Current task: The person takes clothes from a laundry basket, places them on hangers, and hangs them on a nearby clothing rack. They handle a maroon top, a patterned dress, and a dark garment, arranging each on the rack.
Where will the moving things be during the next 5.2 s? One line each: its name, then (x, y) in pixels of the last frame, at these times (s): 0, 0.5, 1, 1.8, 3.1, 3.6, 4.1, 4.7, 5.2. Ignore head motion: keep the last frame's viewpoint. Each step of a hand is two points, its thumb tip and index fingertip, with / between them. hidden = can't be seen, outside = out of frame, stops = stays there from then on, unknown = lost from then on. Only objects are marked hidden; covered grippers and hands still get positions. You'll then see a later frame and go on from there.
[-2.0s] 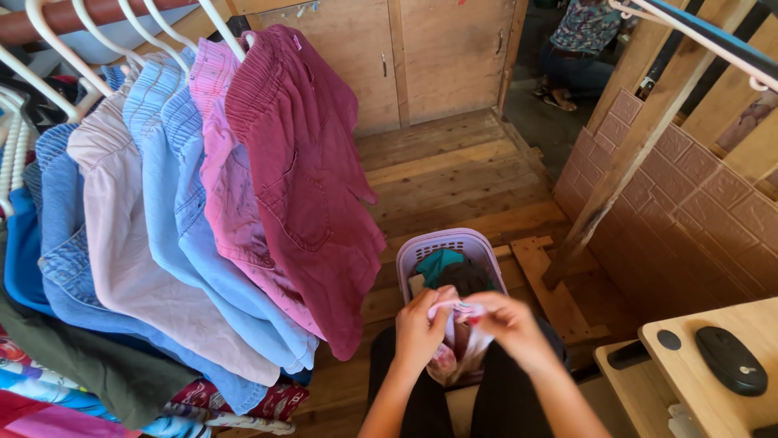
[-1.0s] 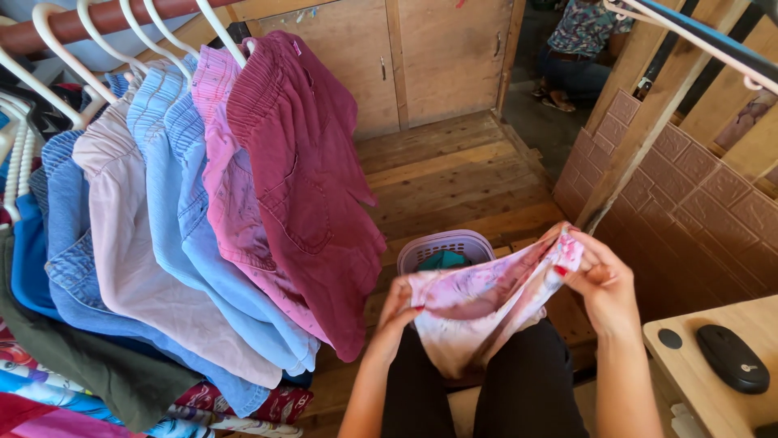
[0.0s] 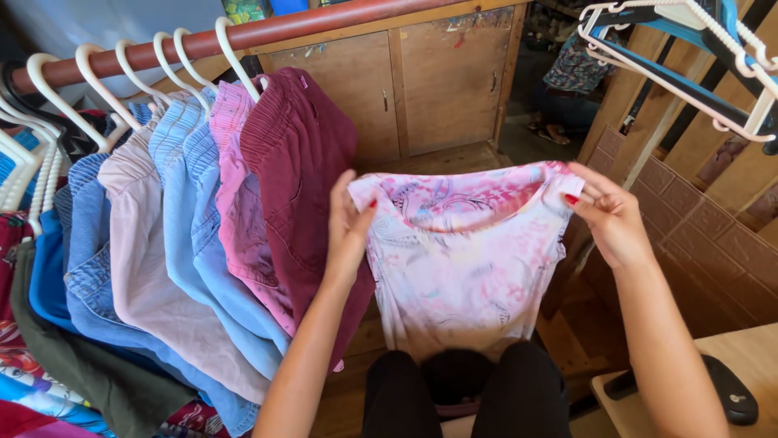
pink and white patterned sleeveless top: (462, 258) (465, 276) (474, 323) (433, 336) (426, 332) (413, 329) (432, 338) (433, 348) (435, 345)
white plastic hanger: (683, 58) (683, 58) (683, 58) (690, 48) (598, 120) (546, 274) (498, 284) (498, 284) (505, 259)
left hand: (377, 210)/(359, 177) (380, 227)/(377, 195) (408, 264)/(417, 242) (419, 275)/(429, 253) (411, 269)/(414, 239) (390, 260)/(391, 227) (417, 271)/(424, 244) (430, 279)/(427, 275) (429, 270)/(423, 270)
right hand: (570, 208)/(567, 174) (577, 221)/(571, 194) (562, 273)/(549, 272) (744, 97)/(764, 57) (696, 150)/(702, 154) (637, 284)/(640, 278) (582, 288)/(585, 287) (597, 285)/(600, 282) (530, 312)/(518, 311)

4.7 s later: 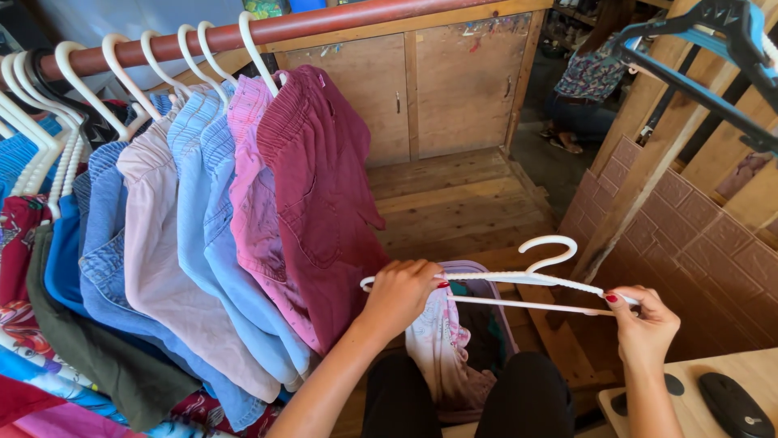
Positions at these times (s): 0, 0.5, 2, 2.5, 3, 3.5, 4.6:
pink and white patterned sleeveless top: (440, 350) (441, 348) (477, 335) (478, 335) (467, 340) (472, 341) (497, 287)
white plastic hanger: (513, 287) (519, 263) (478, 271) (470, 290) (474, 289) (482, 289) (532, 211)
left hand: (439, 280)/(436, 276) (439, 271)/(433, 272) (395, 288)/(396, 283) (395, 302)/(401, 298) (403, 301)/(405, 296) (400, 292)/(405, 286) (411, 262)/(406, 232)
right hand: (609, 295)/(613, 292) (539, 319)/(527, 317) (598, 312)/(574, 296) (577, 285)/(569, 284) (548, 286)/(547, 264) (594, 294)/(591, 296) (639, 277)/(642, 259)

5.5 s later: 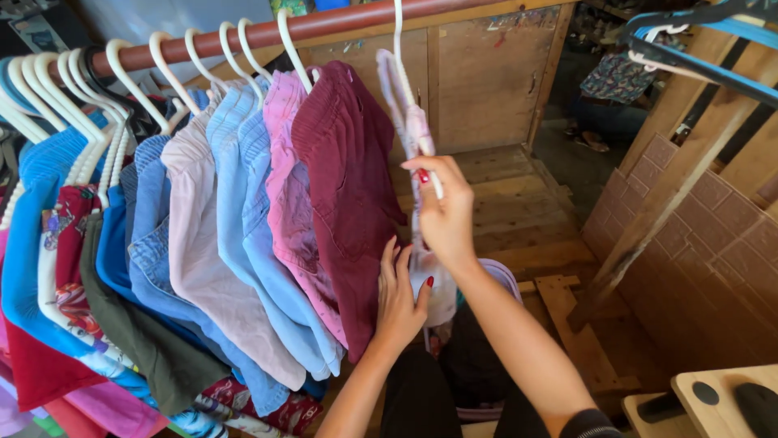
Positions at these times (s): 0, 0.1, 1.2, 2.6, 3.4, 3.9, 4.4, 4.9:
pink and white patterned sleeveless top: (425, 231) (415, 220) (379, 206) (367, 203) stops
white plastic hanger: (410, 103) (396, 105) (328, 119) stops
dark gray garment: hidden hidden (481, 325) (483, 337) (480, 337) (486, 338) (497, 319) (528, 272)
left hand: (429, 280)/(413, 248) (428, 282)/(414, 250) (403, 349)/(378, 321) (460, 361)/(455, 339) (469, 366)/(467, 351) (477, 376)/(463, 346) (485, 365)/(476, 346) (454, 339)/(455, 333)
right hand: (422, 177)/(404, 168) (410, 184)/(393, 173) (377, 274)/(391, 242) (493, 369)/(495, 363) (486, 382)/(485, 381) (487, 356)/(486, 351) (525, 293)/(518, 294) (591, 235)/(582, 235)

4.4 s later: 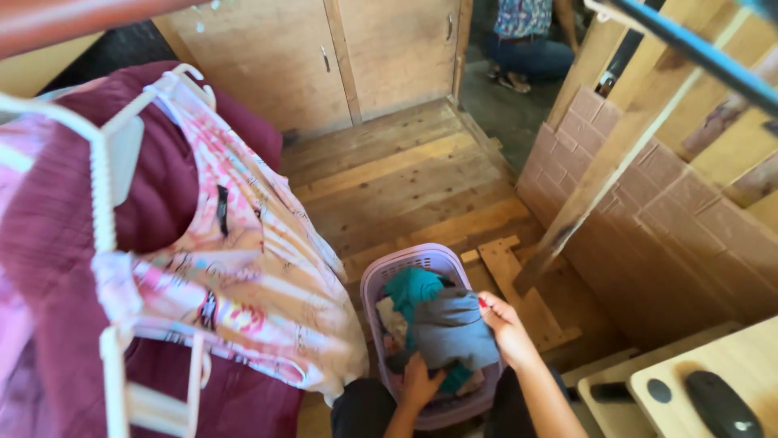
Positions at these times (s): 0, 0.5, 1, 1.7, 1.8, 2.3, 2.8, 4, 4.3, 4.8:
dark gray garment: (452, 331) (480, 286) (429, 363) (450, 328) (442, 331) (450, 324) (553, 436) outside (457, 437) outside
left hand: (446, 368)/(435, 349) (409, 356)/(410, 349) (431, 318)/(430, 291) (374, 333)/(382, 308) (359, 331)/(364, 303) (304, 312)/(303, 290) outside (466, 424)/(468, 424) (448, 410)/(450, 408) (414, 407)/(416, 396)
right hand: (479, 306)/(472, 307) (550, 252)/(537, 250) (456, 331)/(466, 257) (516, 246)/(512, 241) (525, 244)/(520, 224) (616, 179)/(600, 183) outside (484, 419)/(483, 413) (514, 398)/(510, 404) (534, 401)/(518, 390)

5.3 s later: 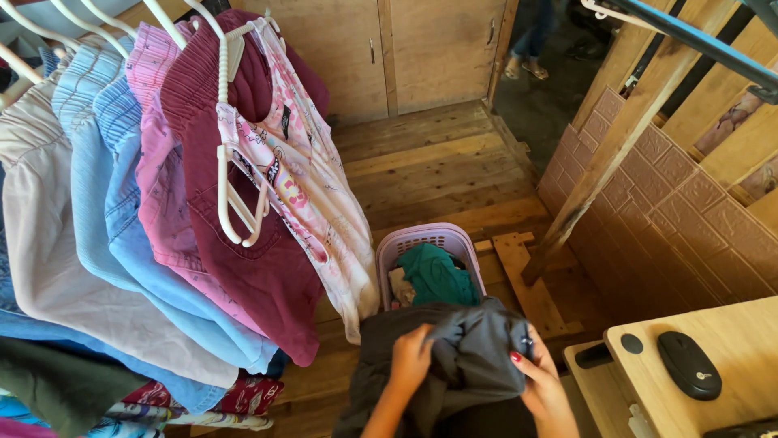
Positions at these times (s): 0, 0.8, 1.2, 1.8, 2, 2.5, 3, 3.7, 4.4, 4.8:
dark gray garment: (452, 363) (445, 347) (510, 343) (450, 364) (454, 368) (468, 364) (448, 359) (462, 367) (454, 353) (441, 362)
left hand: (432, 339)/(436, 331) (421, 312)/(443, 314) (418, 336)/(470, 309) (366, 313)/(370, 308) (418, 331)/(409, 311) (421, 337)/(428, 332) (404, 308)/(405, 299) (449, 338)/(453, 324) (369, 318)/(376, 319) (406, 331)/(414, 335)
right hand: (511, 356)/(509, 323) (475, 341)/(474, 338) (577, 323)/(587, 305) (529, 319)/(527, 312) (509, 317)/(503, 317) (541, 313)/(535, 313) (463, 336)/(466, 317) (486, 326)/(484, 313) (539, 318)/(538, 314) (460, 340)/(459, 340)

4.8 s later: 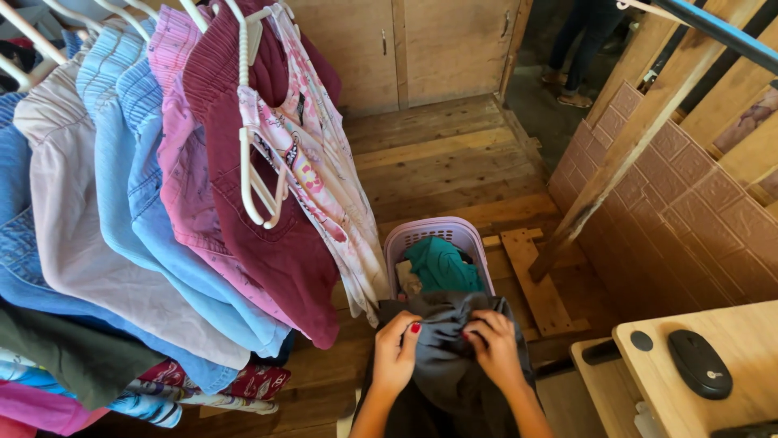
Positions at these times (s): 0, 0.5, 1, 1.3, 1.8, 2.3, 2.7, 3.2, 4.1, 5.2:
dark gray garment: (447, 353) (446, 358) (458, 360) (468, 356) (462, 356) (443, 360) (447, 359) (455, 344) (445, 354) (449, 353)
left hand: (414, 321)/(422, 325) (352, 319)/(358, 311) (445, 348)/(444, 330) (413, 335)/(418, 327) (354, 330)/(361, 326) (393, 334)/(397, 332) (428, 338)/(430, 324) (371, 313)/(379, 311) (414, 345)/(411, 323) (427, 336)/(429, 319)
right hand: (466, 331)/(466, 332) (537, 322)/(535, 321) (521, 329)/(519, 332) (552, 320)/(550, 320) (598, 323)/(596, 320) (467, 342)/(462, 330) (471, 336)/(465, 335) (544, 314)/(543, 307) (496, 340)/(495, 319) (502, 325)/(498, 322)

